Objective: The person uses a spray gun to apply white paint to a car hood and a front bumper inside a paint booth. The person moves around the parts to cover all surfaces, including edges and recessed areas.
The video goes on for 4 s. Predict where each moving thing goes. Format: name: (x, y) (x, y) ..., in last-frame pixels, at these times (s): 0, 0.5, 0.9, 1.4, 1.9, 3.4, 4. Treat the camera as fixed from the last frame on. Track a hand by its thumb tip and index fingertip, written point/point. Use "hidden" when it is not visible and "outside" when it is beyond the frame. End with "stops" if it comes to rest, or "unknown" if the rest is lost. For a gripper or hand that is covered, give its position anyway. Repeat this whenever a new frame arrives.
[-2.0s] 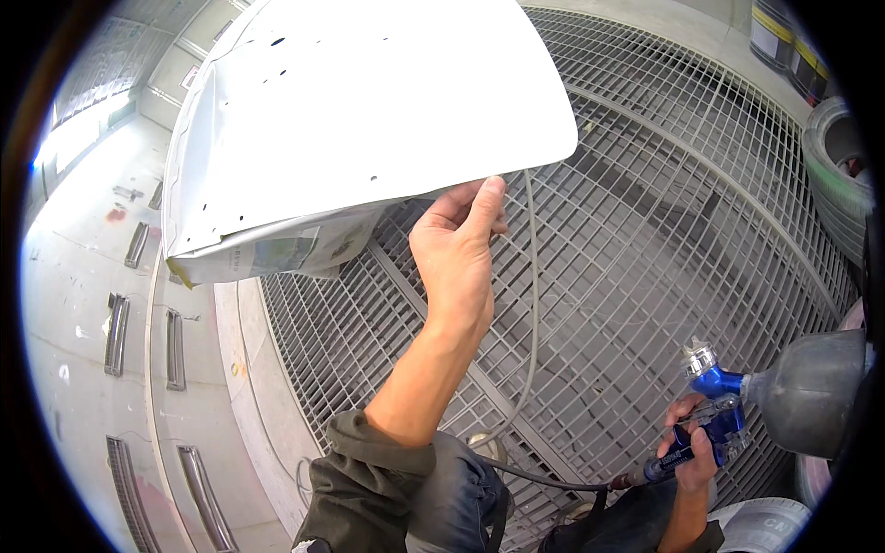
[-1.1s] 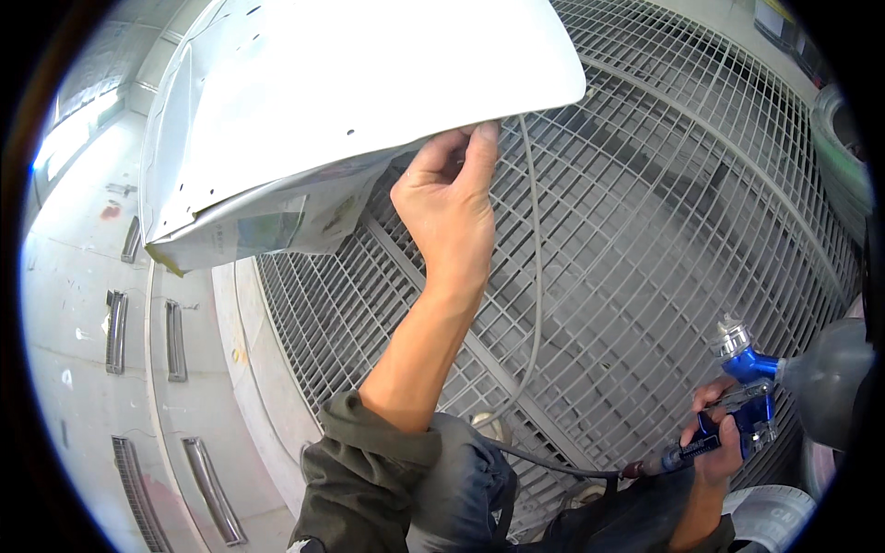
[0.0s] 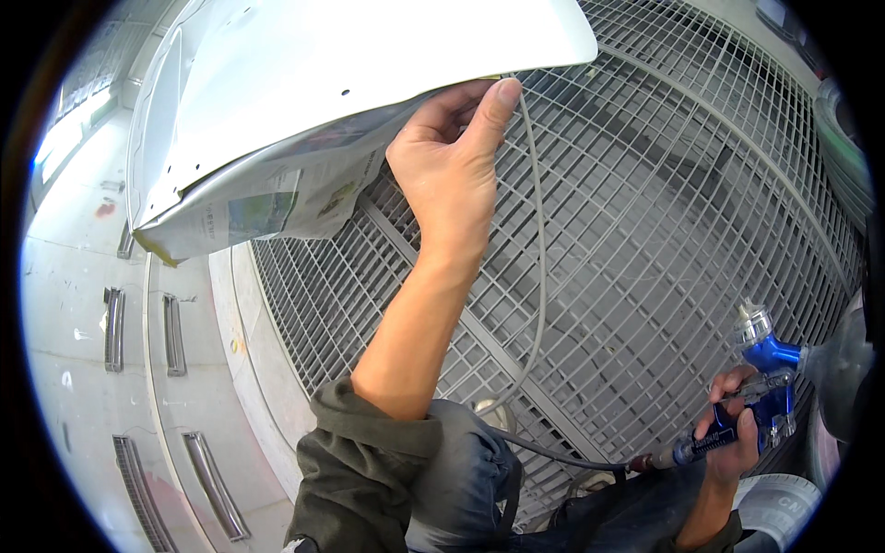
blue spray gun with gray paint cup: (781, 362) (777, 359) (779, 360) (780, 361) (775, 361) (771, 343) (746, 337)
gray air hose: (526, 444) (526, 444) (526, 444) (526, 444) (526, 444) (526, 444) (503, 351)
left hand: (508, 88)/(494, 86) (513, 89)/(497, 93) (483, 96)/(476, 103) (501, 83)/(490, 84) (489, 86)/(495, 78) (498, 148)/(504, 140) (518, 248)/(520, 238)
right hand: (750, 409)/(735, 392) (745, 410)/(729, 391) (747, 411)/(732, 393) (749, 412)/(735, 396) (744, 414)/(734, 398) (738, 394)/(721, 378) (692, 391)/(678, 374)

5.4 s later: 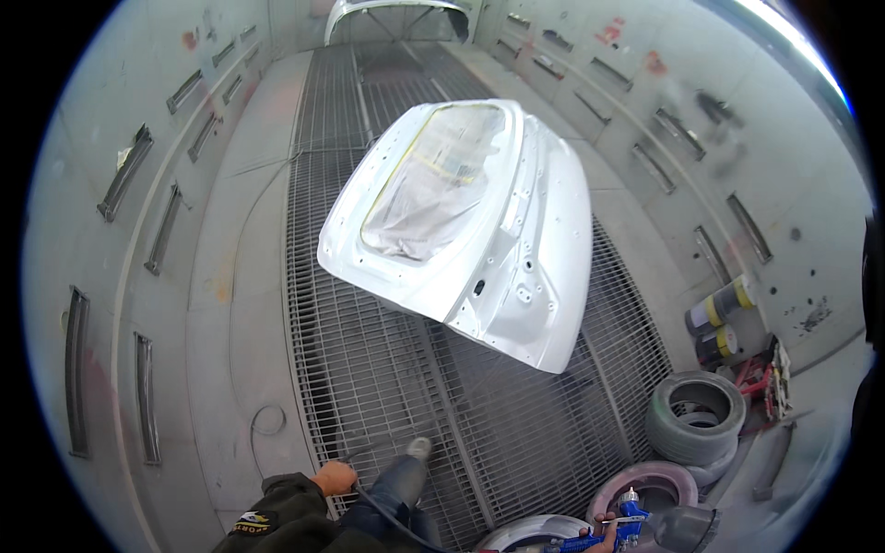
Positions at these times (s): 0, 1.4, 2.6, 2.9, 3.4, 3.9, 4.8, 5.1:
blue spray gun with gray paint cup: (635, 517) (428, 336) (589, 492) (585, 491) (577, 463) (567, 417) (430, 450) (433, 446)
gray air hose: (376, 506) (315, 434) (325, 420) (320, 420) (319, 422) (321, 437) (296, 497) (301, 504)
left hand: (350, 488)/(346, 483) (292, 431)/(294, 428) (301, 409)/(300, 405) (296, 411)/(296, 406) (292, 410)/(290, 407) (290, 423)/(290, 419) (291, 472)/(293, 468) (297, 482)/(300, 475)
right hand: (611, 518)/(607, 513) (405, 361)/(409, 357) (566, 496)/(572, 491) (558, 494)/(564, 490) (545, 471)/(552, 465) (532, 430)/(538, 424) (407, 459)/(407, 457) (404, 453)/(407, 452)

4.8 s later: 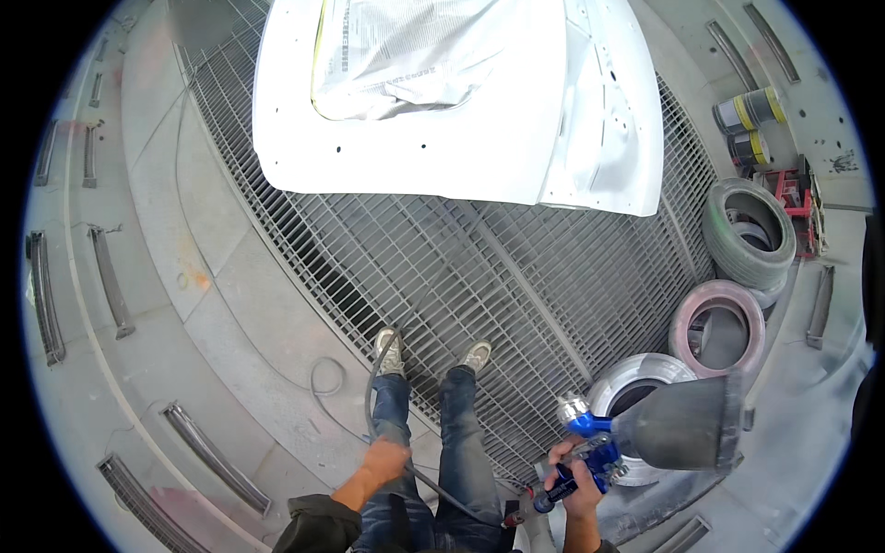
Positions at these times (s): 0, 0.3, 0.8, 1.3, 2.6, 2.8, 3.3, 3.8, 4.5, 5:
blue spray gun with gray paint cup: (597, 430) (595, 419) (600, 422) (572, 398) (601, 410) (631, 404) (752, 406) (792, 417) (800, 431) (796, 438)
gray air hose: (413, 471) (421, 470) (421, 453) (392, 444) (398, 439) (410, 445) (447, 453) (456, 436) (460, 420) (464, 422)
left hand: (402, 469)/(400, 462) (413, 472)/(411, 462) (412, 455)/(411, 445) (383, 440)/(383, 432) (388, 431)/(388, 428) (400, 436)/(400, 431) (435, 450)/(432, 441) (434, 446)/(434, 430) (451, 435)/(445, 418) (453, 437)/(448, 419)
right hand: (579, 462)/(567, 444) (568, 452)/(561, 435) (565, 443)/(555, 433) (536, 417)/(529, 406) (586, 428)/(558, 416) (623, 426)/(601, 417) (734, 433)/(731, 424) (769, 445)/(768, 434) (768, 463)/(769, 453) (762, 470)/(766, 459)

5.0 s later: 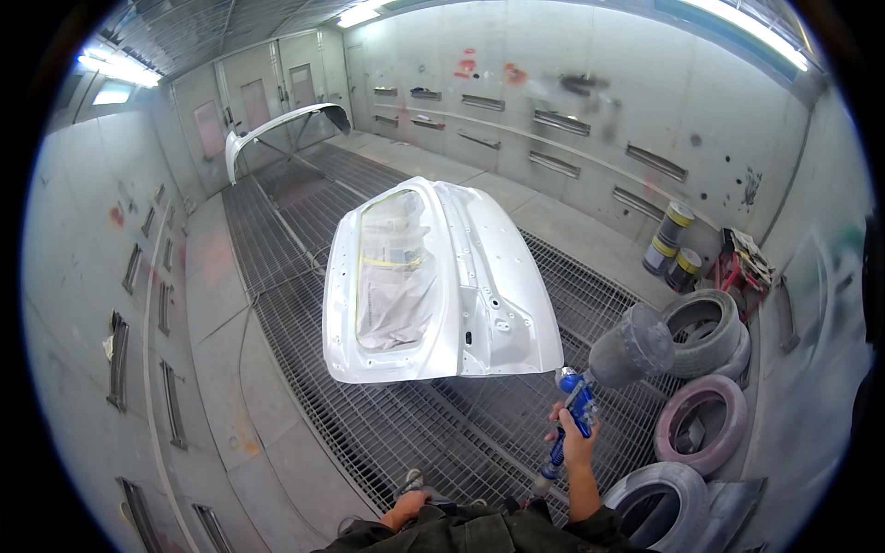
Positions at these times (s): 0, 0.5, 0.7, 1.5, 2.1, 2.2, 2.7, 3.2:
blue spray gun with gray paint cup: (577, 386) (565, 394) (559, 393) (500, 394) (434, 401) (431, 401) (433, 400) (434, 392)
gray air hose: (440, 499) (439, 507) (441, 510) (412, 514) (382, 514) (376, 512) (370, 506) (377, 501)
left hand: (432, 507)/(430, 500) (434, 513)/(430, 507) (435, 517)/(431, 510) (399, 516)/(398, 509) (370, 519)/(373, 512) (367, 518)/(370, 511) (360, 510)/(363, 504) (364, 504)/(368, 498)
right hand: (563, 411)/(562, 405) (553, 419)/(554, 411) (548, 421)/(550, 412) (487, 420)/(492, 412) (421, 428)/(429, 419) (419, 428)/(426, 419) (420, 426)/(427, 416) (420, 419)/(425, 411)

